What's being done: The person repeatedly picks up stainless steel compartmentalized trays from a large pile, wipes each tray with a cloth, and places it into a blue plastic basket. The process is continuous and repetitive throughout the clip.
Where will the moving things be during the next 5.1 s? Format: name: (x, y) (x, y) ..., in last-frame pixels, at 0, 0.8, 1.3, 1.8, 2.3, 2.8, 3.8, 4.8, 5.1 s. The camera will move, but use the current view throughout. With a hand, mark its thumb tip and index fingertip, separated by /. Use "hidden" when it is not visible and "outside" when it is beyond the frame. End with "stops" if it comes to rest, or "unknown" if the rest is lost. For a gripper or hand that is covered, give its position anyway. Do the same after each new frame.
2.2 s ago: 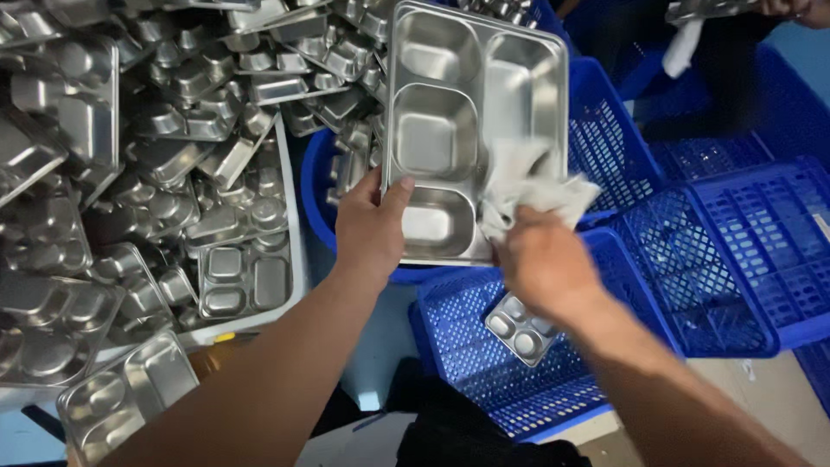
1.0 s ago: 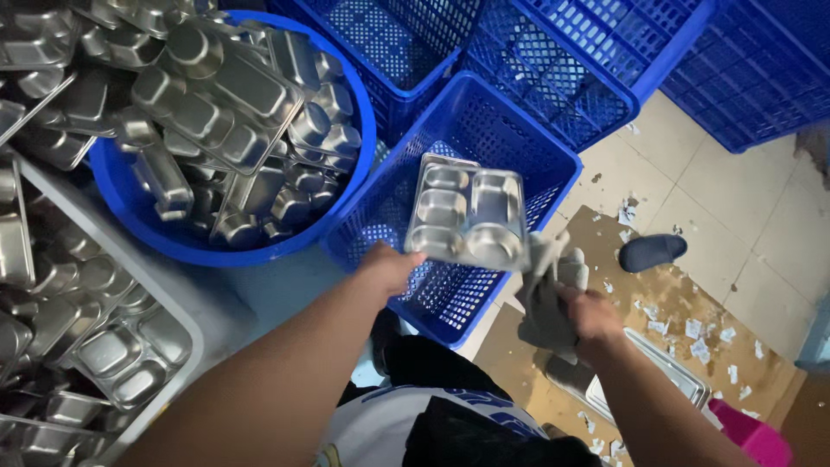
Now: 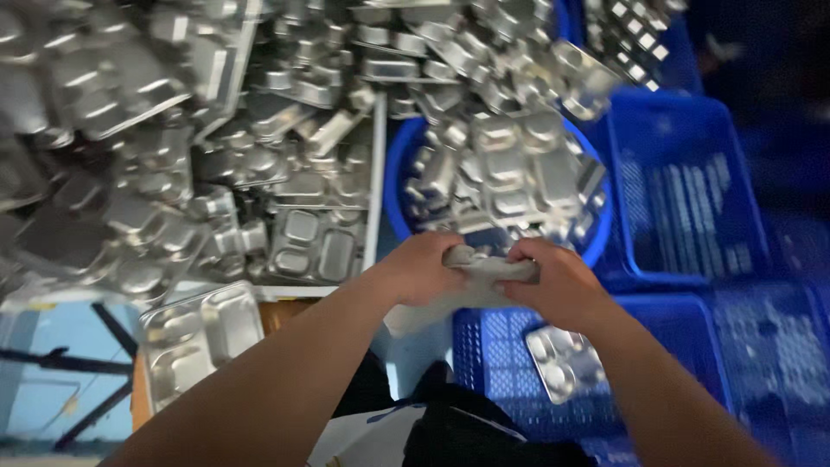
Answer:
steel compartment tray: (525, 169) (525, 169) (525, 169) (525, 169) (525, 169) (525, 169) (528, 201) (372, 82) (406, 70)
gray-white wiping cloth: (469, 279) (330, 173) (401, 163) (468, 165) (484, 153) (495, 157) (563, 274) (402, 120) (440, 68)
left hand: (461, 284)/(462, 258) (310, 139)/(330, 114) (361, 191)/(367, 174) (445, 150)/(452, 137) (464, 134)/(460, 121) (439, 135)/(439, 138) (506, 208)/(494, 208) (340, 64)/(380, 72) (413, 149)/(426, 145)
right hand: (506, 290)/(513, 265) (389, 135)/(364, 158) (444, 133)/(443, 137) (480, 155)/(475, 143) (490, 157)/(497, 152) (545, 160)/(554, 167) (588, 275)/(576, 285) (410, 140)/(409, 131) (452, 28)/(434, 40)

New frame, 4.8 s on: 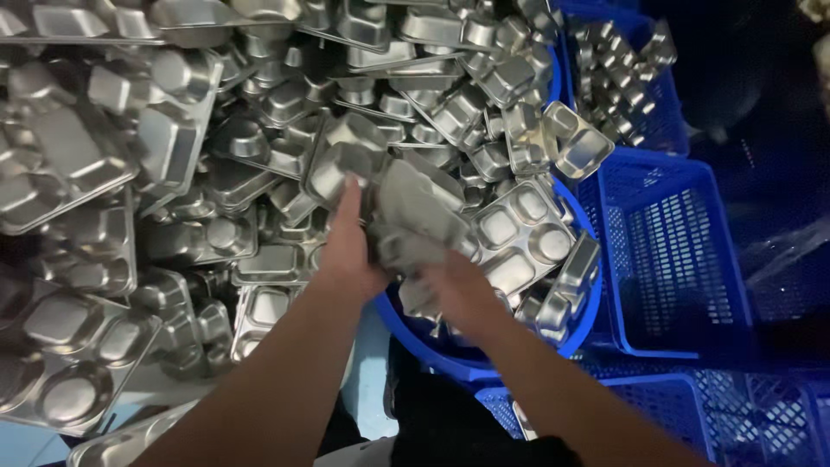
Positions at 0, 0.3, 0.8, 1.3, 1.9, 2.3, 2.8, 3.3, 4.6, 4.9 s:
steel compartment tray: (376, 182) (421, 193) (399, 227) (469, 267) (514, 336) (488, 284) (520, 319) (479, 258) (473, 267) (489, 238)
gray-white wiping cloth: (415, 233) (494, 233) (437, 360) (524, 422) (637, 317) (632, 315) (676, 254) (654, 365) (688, 361) (735, 313)
left hand: (351, 181)/(392, 183) (448, 302)/(454, 282) (402, 227)/(420, 158) (500, 217)/(466, 118) (576, 284)/(596, 272) (416, 202)/(501, 149) (519, 287)/(547, 258) (217, 294)/(494, 173) unknown
right hand: (427, 261)/(421, 243) (521, 206)/(481, 192) (405, 427)/(431, 312) (538, 374)/(498, 342) (677, 274)/(620, 211) (624, 352)/(630, 308) (764, 229)/(677, 196) (707, 250)/(621, 250) (747, 372)/(713, 305) outside/(764, 248)

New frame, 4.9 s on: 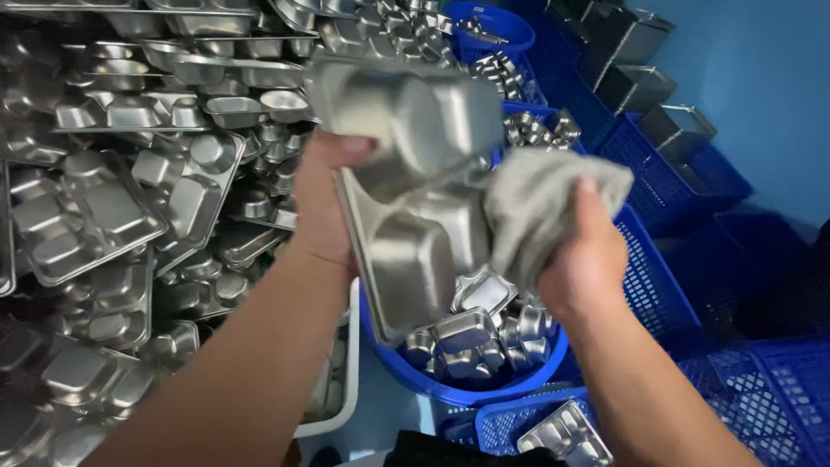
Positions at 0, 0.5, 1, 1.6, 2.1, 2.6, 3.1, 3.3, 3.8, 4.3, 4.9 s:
steel compartment tray: (409, 195) (393, 196) (462, 200) (435, 246) (487, 255) (516, 235) (580, 264) (599, 279) (589, 240) (600, 261) (607, 274)
gray-white wiping cloth: (545, 208) (505, 265) (525, 328) (574, 246) (570, 169) (527, 230) (607, 255) (632, 214) (643, 317) (561, 375) (659, 352)
left hand: (358, 135)/(384, 105) (294, 141)/(329, 121) (487, 329)/(536, 211) (364, 201)/(389, 212) (435, 201)/(458, 205) (468, 186)/(472, 167) (559, 223)/(542, 190) (575, 248)/(555, 200) (558, 207)/(534, 173) (586, 229)/(546, 196) (582, 229)/(559, 209)
right hand: (586, 183)/(551, 173) (518, 290)/(519, 255) (546, 194)/(507, 195) (534, 250)/(537, 231) (541, 206)/(560, 178) (483, 307)/(483, 281) (641, 227)/(631, 207) (571, 257)/(611, 226) (600, 334)/(625, 301) (560, 365)/(557, 352) (613, 355)/(641, 338)

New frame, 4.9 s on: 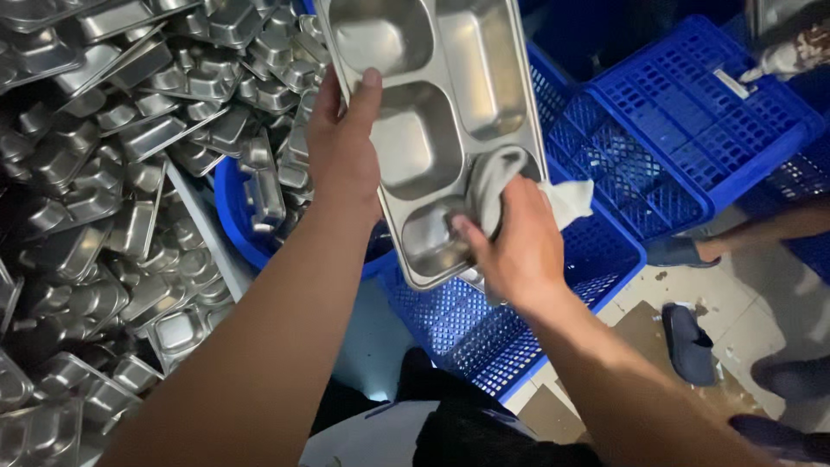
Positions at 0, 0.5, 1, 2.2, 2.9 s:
steel compartment tray: (434, 123) (426, 140) (406, 139) (383, 137) (469, 240)
gray-white wiping cloth: (512, 192) (510, 219) (479, 192) (439, 211) (522, 344)
left hand: (371, 82)/(351, 57) (365, 97)/(333, 76) (338, 94)/(316, 72) (315, 102)/(282, 80) (423, 232)/(437, 246)
right hand: (469, 216)/(492, 183) (491, 199)/(486, 189) (459, 208)/(474, 198) (435, 210)/(433, 188) (541, 299)/(539, 298)

